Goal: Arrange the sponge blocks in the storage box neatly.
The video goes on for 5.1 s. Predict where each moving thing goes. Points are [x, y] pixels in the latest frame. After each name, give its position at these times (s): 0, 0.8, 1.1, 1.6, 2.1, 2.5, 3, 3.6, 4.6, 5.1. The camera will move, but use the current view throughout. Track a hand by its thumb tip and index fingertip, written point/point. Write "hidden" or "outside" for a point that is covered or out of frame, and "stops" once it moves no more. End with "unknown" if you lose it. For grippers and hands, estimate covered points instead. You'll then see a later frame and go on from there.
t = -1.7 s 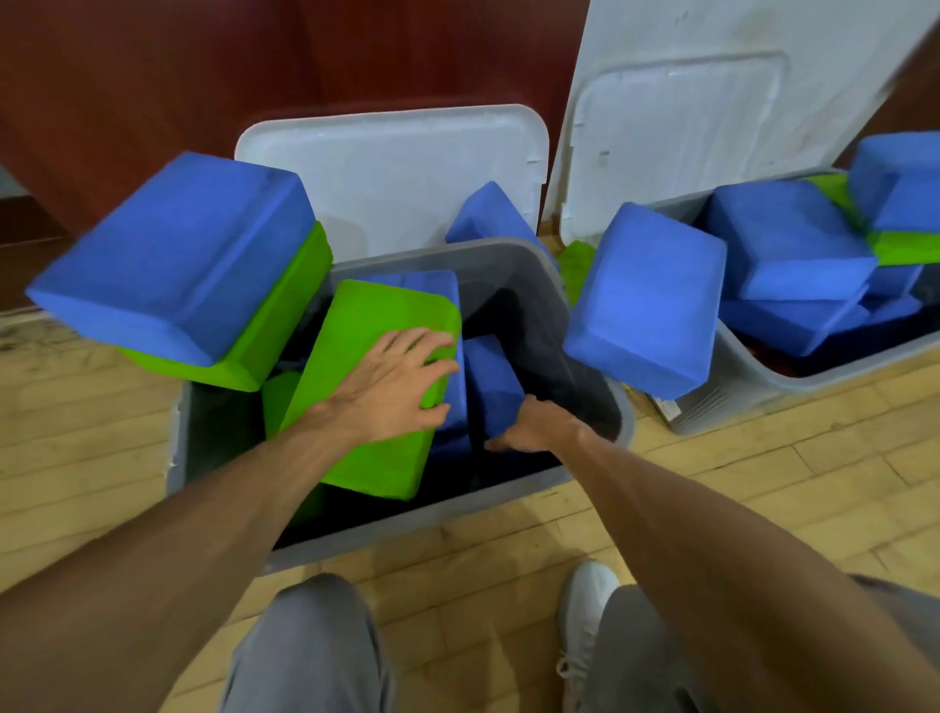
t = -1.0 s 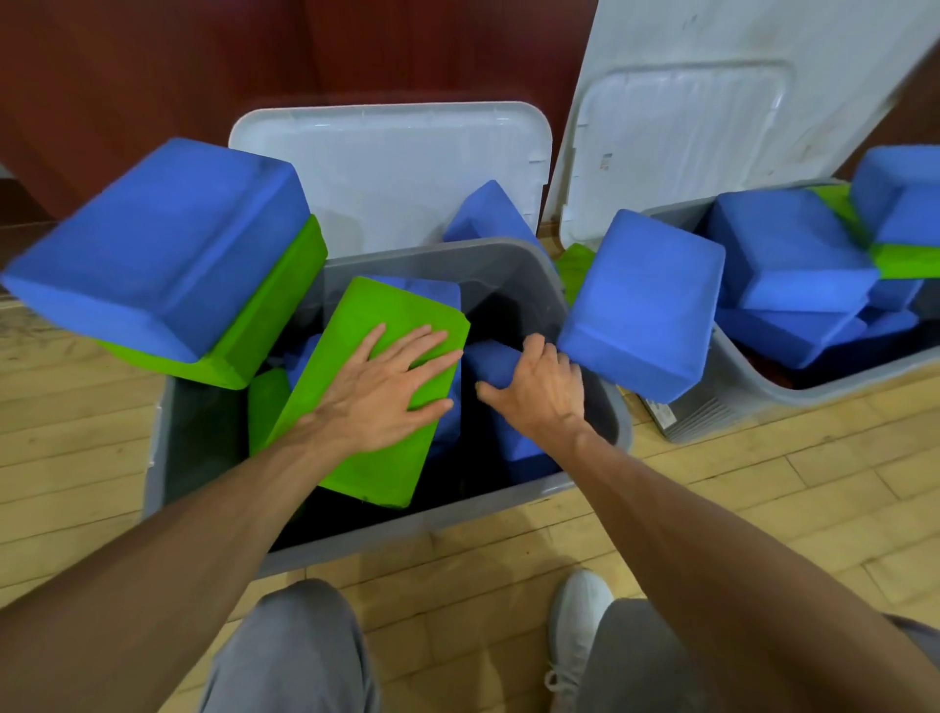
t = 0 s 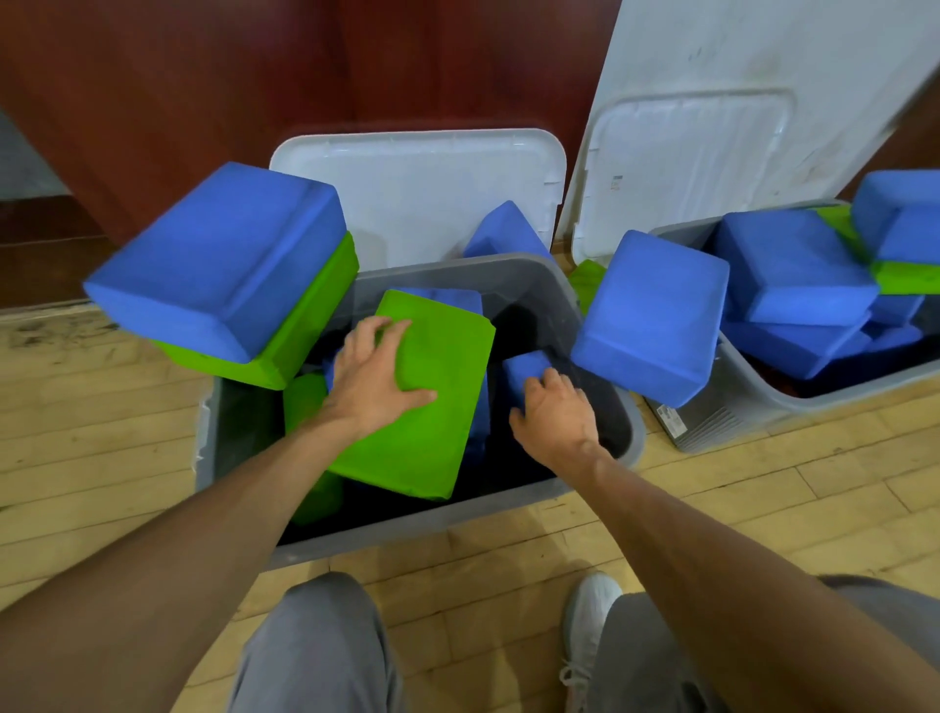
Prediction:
chipped green sponge block: [417, 391] [608, 226] [658, 290] [671, 282] stops
blue sponge block: [529, 382] [542, 401] [542, 401] [542, 401] [542, 401] [542, 401] [542, 401] [543, 399] [550, 413] [550, 413]
blue sponge block: [452, 303] [452, 303] [452, 303] [452, 303] [436, 366] [432, 360] [389, 368] [474, 338] [483, 342] [516, 354]
left hand: [432, 392]/[402, 317] [581, 228]/[556, 204] [641, 270]/[634, 267] [517, 315]/[520, 310] [416, 410]/[384, 412] [421, 379]/[384, 363] [398, 347]/[348, 300] [511, 279]/[461, 274] [468, 291]/[457, 285] [504, 314]/[491, 300]
right hand: [515, 404]/[533, 386] [661, 242]/[684, 234] [720, 291]/[730, 305] [634, 252]/[625, 235] [474, 414]/[498, 410] [468, 398]/[479, 403] [490, 399]/[488, 407] [509, 407]/[542, 359] [489, 333]/[482, 318] [502, 350]/[541, 324]

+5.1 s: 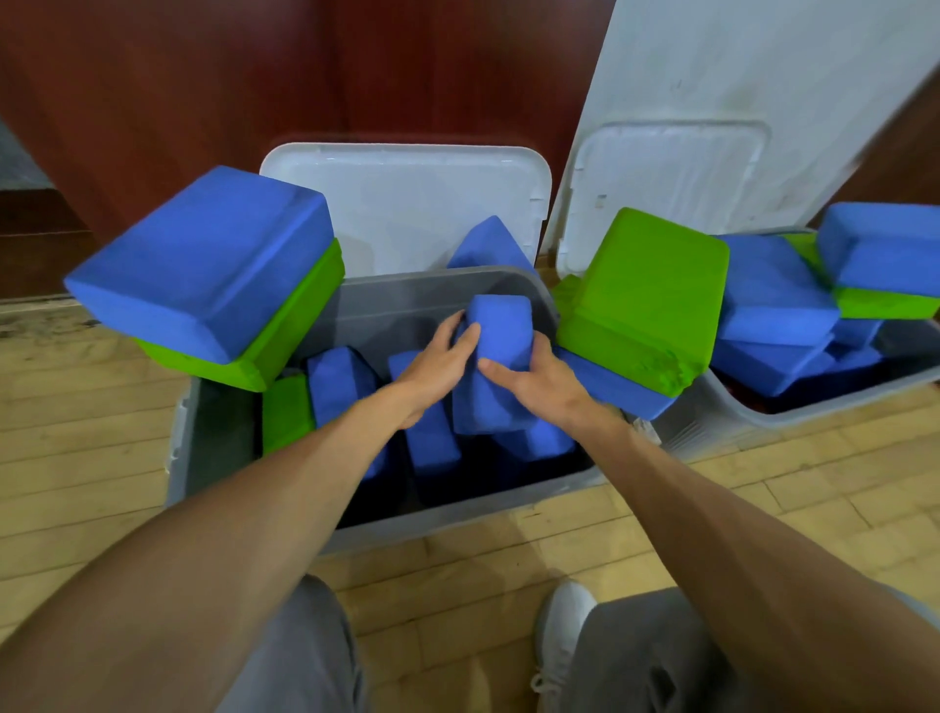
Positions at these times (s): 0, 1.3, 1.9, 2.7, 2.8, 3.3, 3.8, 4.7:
chipped green sponge block: [646, 300] [646, 300] [631, 301] [626, 297] [629, 296] [631, 285] [639, 282] [616, 323]
blue sponge block: [495, 363] [484, 434] stops
blue sponge block: [491, 245] [491, 245] [503, 245] [506, 221] [508, 214] [520, 143] [485, 138] [699, 245]
left hand: [483, 324]/[472, 310] [454, 265]/[460, 271] [490, 242]/[449, 242] [502, 247]/[470, 219] [498, 242]/[471, 216] [512, 206]/[476, 147] [455, 143]/[391, 150] [603, 215]/[574, 247]
right hand: [481, 359]/[520, 335] [506, 232]/[505, 244] [569, 235]/[574, 241] [570, 230]/[580, 239] [578, 225]/[587, 236] [582, 237]/[590, 236] [632, 283]/[657, 276] [729, 334]/[729, 331]

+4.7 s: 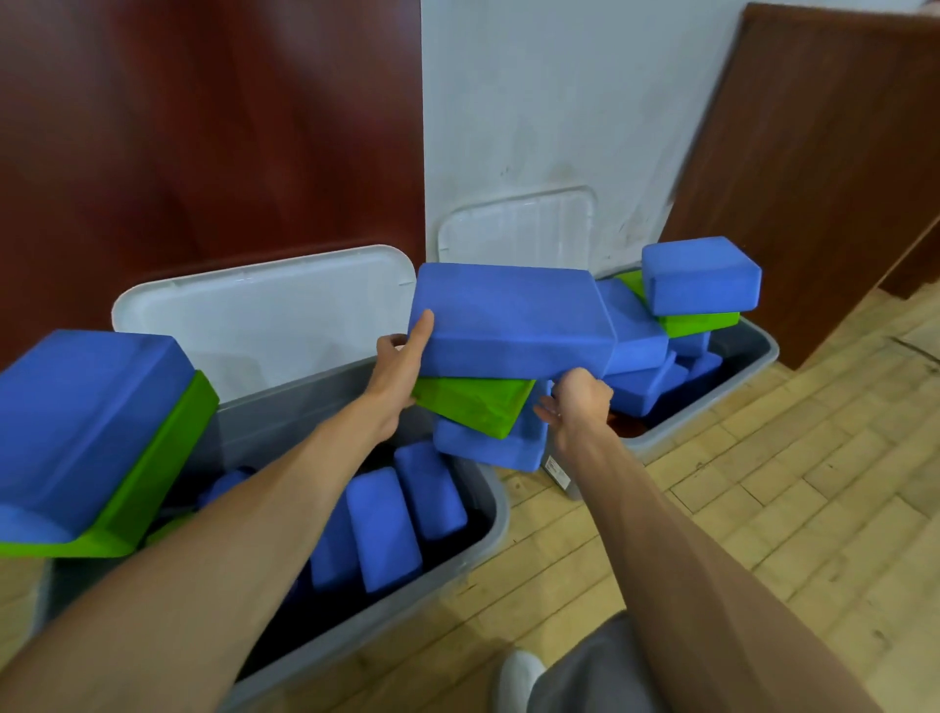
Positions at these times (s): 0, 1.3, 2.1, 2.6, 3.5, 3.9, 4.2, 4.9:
blue sponge block: [382, 528] [367, 545] [335, 548] [289, 558] stops
blue sponge block: [511, 320] [394, 370] stops
blue sponge block: [225, 488] [265, 527] [254, 592] [254, 577] [236, 603] [236, 602] [255, 593] [270, 587]
blue sponge block: [333, 547] [333, 547] [333, 547] [327, 523] [302, 521] [325, 558] [326, 553] [334, 550]
green sponge block: [169, 531] [169, 531] [169, 531] [169, 531] [169, 531] [169, 531] [169, 531] [150, 607]
left hand: [425, 312]/[417, 338] [313, 581]/[276, 534] [261, 524]/[256, 518] [287, 538]/[223, 522] [251, 558]/[189, 553] [259, 555]/[197, 546] [292, 580]/[225, 538] [204, 610]/[193, 581]
right hand: [563, 385]/[569, 379] [340, 514]/[340, 499] [329, 531]/[327, 523] [333, 516]/[337, 521] [275, 554]/[302, 490] [259, 532]/[306, 510] [300, 522]/[313, 493] [306, 512]/[284, 504]

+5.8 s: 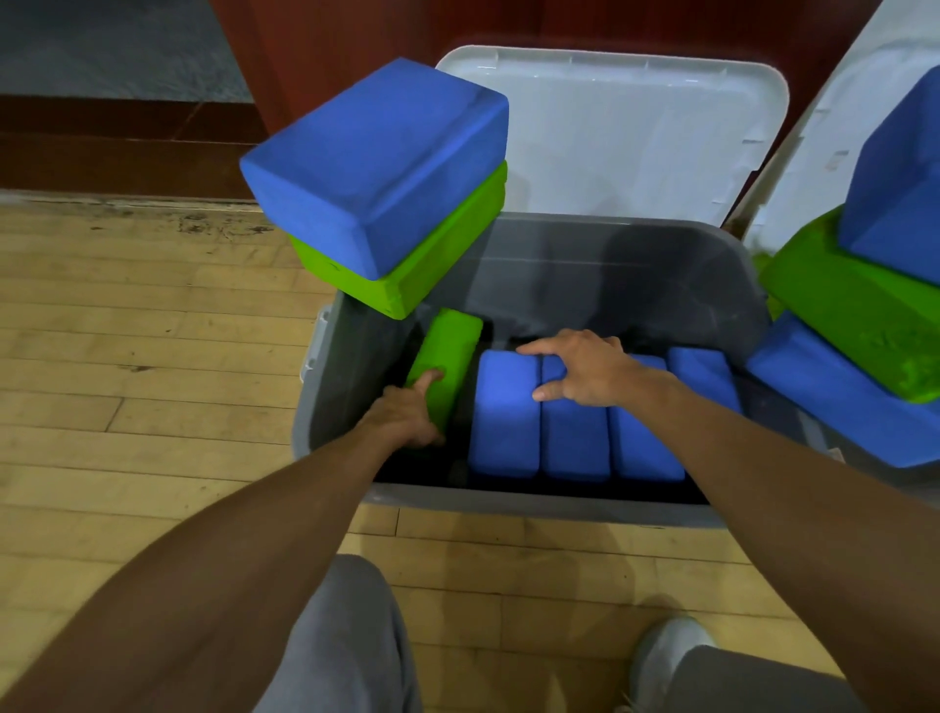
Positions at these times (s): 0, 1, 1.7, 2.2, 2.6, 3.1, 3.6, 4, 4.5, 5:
green sponge block: [442, 370] [421, 410] [437, 409] [434, 418] stops
blue sponge block: [379, 163] [379, 163] [379, 163] [386, 161] [377, 135] [415, 191] [461, 252] [449, 278] [452, 297] [455, 282]
green sponge block: [421, 256] [421, 256] [421, 256] [433, 261] [444, 217] [514, 181] [532, 260] [511, 282] [507, 300] [511, 297]
left hand: [446, 438]/[438, 365] [426, 418]/[409, 396] [437, 401]/[408, 386] [291, 244]/[305, 152] [372, 245]/[309, 139] [396, 162]/[387, 170] [447, 215]/[446, 212] [443, 272]/[439, 259] [446, 315]/[429, 305] [474, 306]/[466, 277]
right hand: [532, 392]/[518, 342] [436, 374]/[452, 354] [462, 361]/[466, 347] [425, 237]/[439, 266] [469, 159]/[451, 184] [524, 155]/[522, 132] [545, 237]/[565, 231] [509, 275]/[528, 277] [505, 322]/[534, 323] [555, 306]/[549, 297]

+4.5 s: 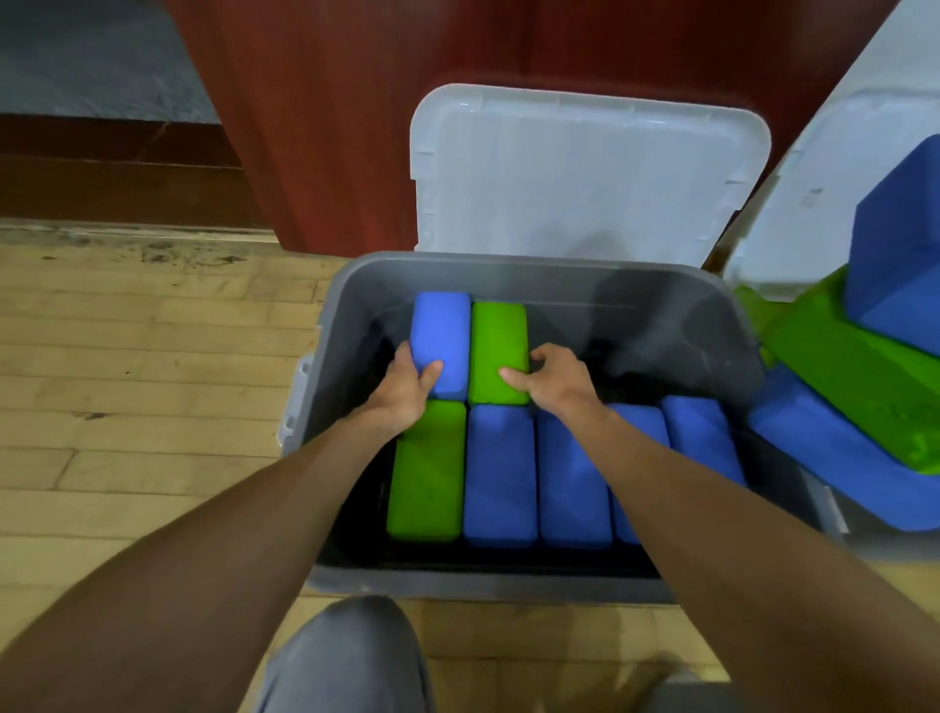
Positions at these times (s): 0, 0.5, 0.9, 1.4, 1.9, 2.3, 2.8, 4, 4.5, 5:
chipped green sponge block: [858, 375] [858, 375] [858, 375] [858, 375] [858, 375] [929, 329] outside [760, 342] [672, 313] [664, 325]
blue sponge block: [899, 250] [899, 250] [899, 250] outside outside [699, 178] [600, 241] [565, 302] [558, 318] [558, 332]
green sponge block: [499, 351] [505, 356] [531, 359] stops
left hand: [435, 366]/[416, 352] [467, 362]/[457, 329] [716, 266]/[727, 239] outside/[877, 258] outside/[891, 201] [736, 193]/[705, 191] [605, 248]/[556, 253] [649, 289]/[529, 274] [589, 305]/[561, 300] [581, 330]/[548, 316]
right hand: [497, 372]/[526, 369] [551, 361]/[544, 350] [868, 239]/[830, 206] outside outside outside outside [733, 222]/[791, 264] [688, 237]/[687, 258] [649, 284]/[665, 294]

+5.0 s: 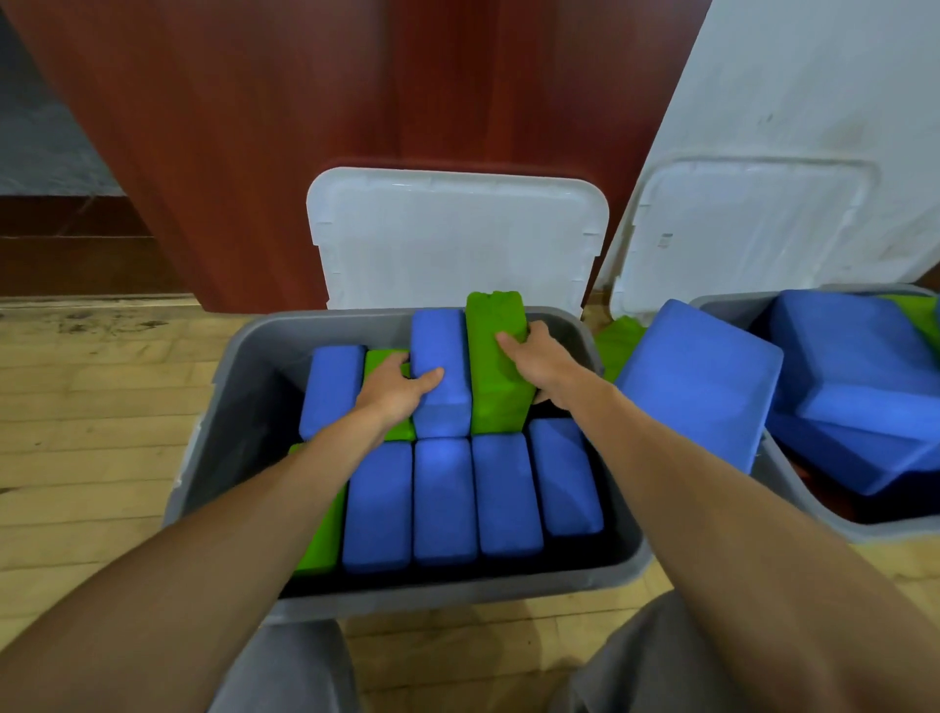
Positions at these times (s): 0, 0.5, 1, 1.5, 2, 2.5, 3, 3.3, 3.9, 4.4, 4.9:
chipped green sponge block: [498, 360] [491, 366] [489, 380] [519, 415] stops
blue sponge block: [701, 385] [701, 385] [701, 385] [679, 403] [661, 365] [609, 347] [571, 364] [558, 344] [565, 341] [552, 369] [549, 369]
left hand: [443, 368]/[423, 358] [436, 409]/[432, 386] [441, 404]/[447, 387] [602, 351]/[593, 376] [626, 379]/[600, 378] [537, 370]/[537, 353] [530, 375]/[534, 352] [552, 348]/[528, 321] [552, 310]/[536, 300] [560, 369]/[533, 349] [534, 380]/[519, 365]
right hand: [491, 327]/[517, 333] [503, 384]/[506, 348] [505, 384]/[505, 370] [700, 354]/[741, 324] [696, 386]/[726, 399] [633, 331]/[717, 281] [600, 349]/[619, 293] [576, 322]/[603, 318] [593, 302]/[583, 316] [575, 354]/[586, 355] [568, 367]/[566, 338]

